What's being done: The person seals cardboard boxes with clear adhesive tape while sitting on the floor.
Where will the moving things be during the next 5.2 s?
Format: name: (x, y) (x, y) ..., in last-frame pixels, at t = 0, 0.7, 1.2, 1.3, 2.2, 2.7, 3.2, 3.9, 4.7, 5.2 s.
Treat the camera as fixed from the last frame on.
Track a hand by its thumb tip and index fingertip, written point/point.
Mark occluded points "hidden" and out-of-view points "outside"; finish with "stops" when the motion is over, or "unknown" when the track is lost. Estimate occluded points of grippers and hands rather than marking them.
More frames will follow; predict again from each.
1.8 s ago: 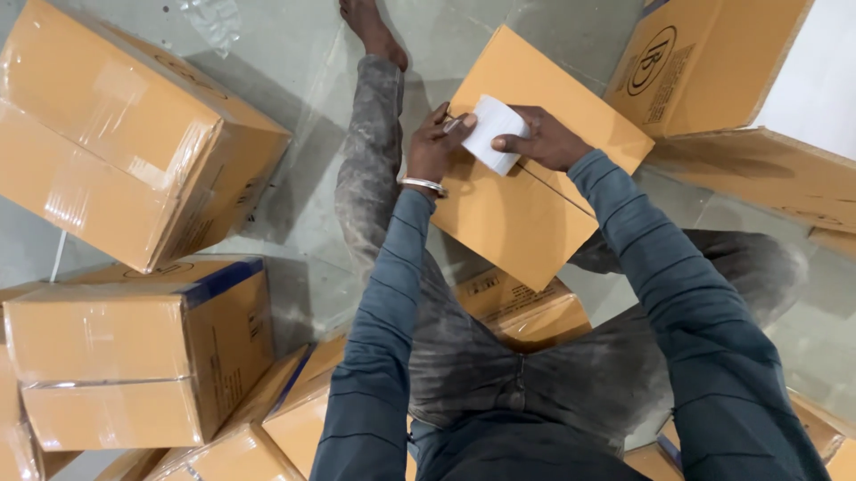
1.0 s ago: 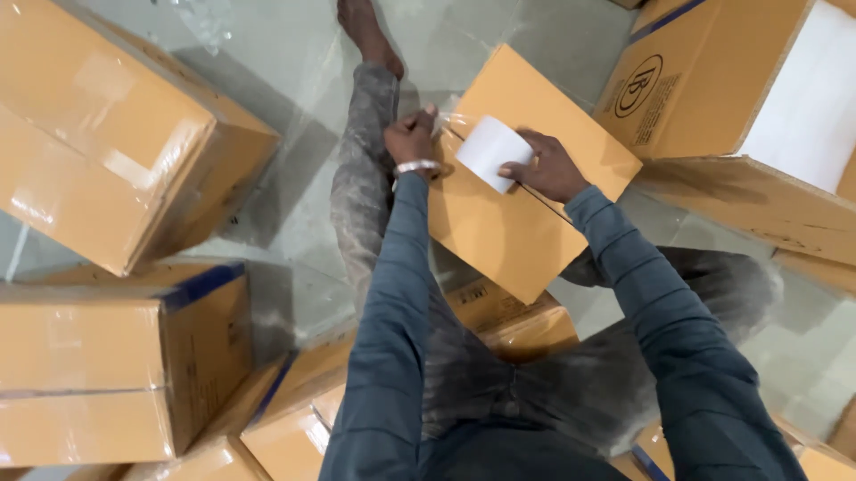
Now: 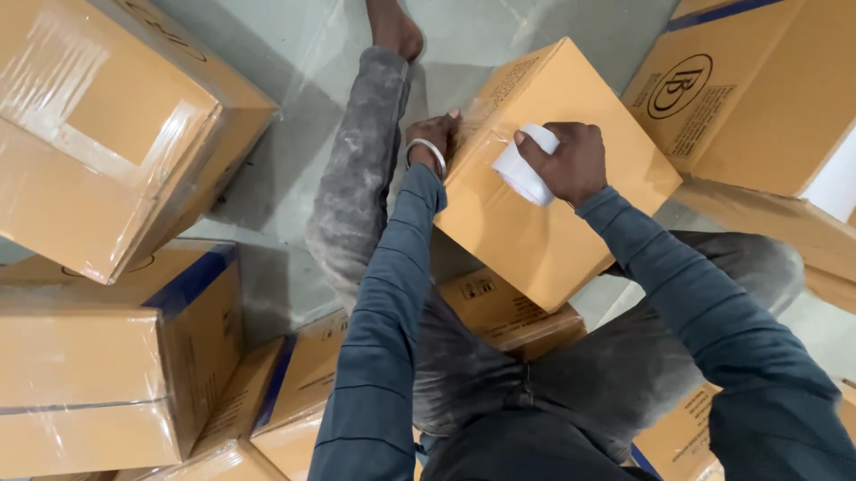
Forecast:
roll of clear tape: (530, 164) (524, 160) (519, 164) (520, 164) (606, 229) (579, 224) (551, 210) (555, 196) (535, 194) (509, 197)
tan cardboard box: (556, 174) (550, 172) (545, 176) (538, 177) (518, 134) (500, 138) (493, 119) (513, 98) (504, 77) (504, 77)
left hand: (455, 107)/(456, 119) (482, 105)/(489, 92) (485, 125)/(494, 92) (490, 114)/(490, 80) (513, 30)/(467, 57) (495, 11)/outside outside (593, 136)/(597, 94) (548, 164)/(543, 159) (529, 164)/(522, 164)
right hand: (518, 138)/(533, 143) (511, 132)/(527, 140) (504, 142)/(525, 143) (510, 142)/(523, 140) (594, 221)/(595, 219) (568, 220)/(572, 208) (544, 201)/(548, 195) (551, 188)/(549, 175) (534, 179)/(529, 156) (522, 169)/(524, 159)

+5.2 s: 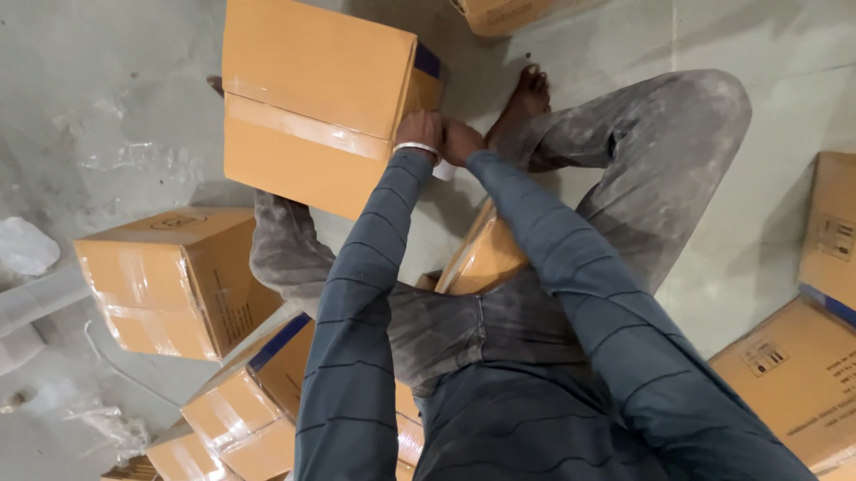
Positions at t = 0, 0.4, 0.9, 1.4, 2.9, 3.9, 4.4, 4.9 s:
roll of clear tape: (445, 163) (446, 163) (516, 102) (506, 105) (374, 63) (368, 57) (384, 58) (463, 127)
left hand: (434, 126)/(433, 129) (436, 116)/(433, 121) (450, 152)/(452, 116) (462, 122)/(466, 111) (362, 59)/(354, 28) outside outside unknown
right hand: (430, 134)/(435, 123) (433, 131)/(435, 124) (496, 89)/(501, 83) (494, 88)/(499, 83) (365, 27)/(359, 22) (364, 88)/(351, 20) (388, 91)/(376, 36) (448, 124)/(455, 121)

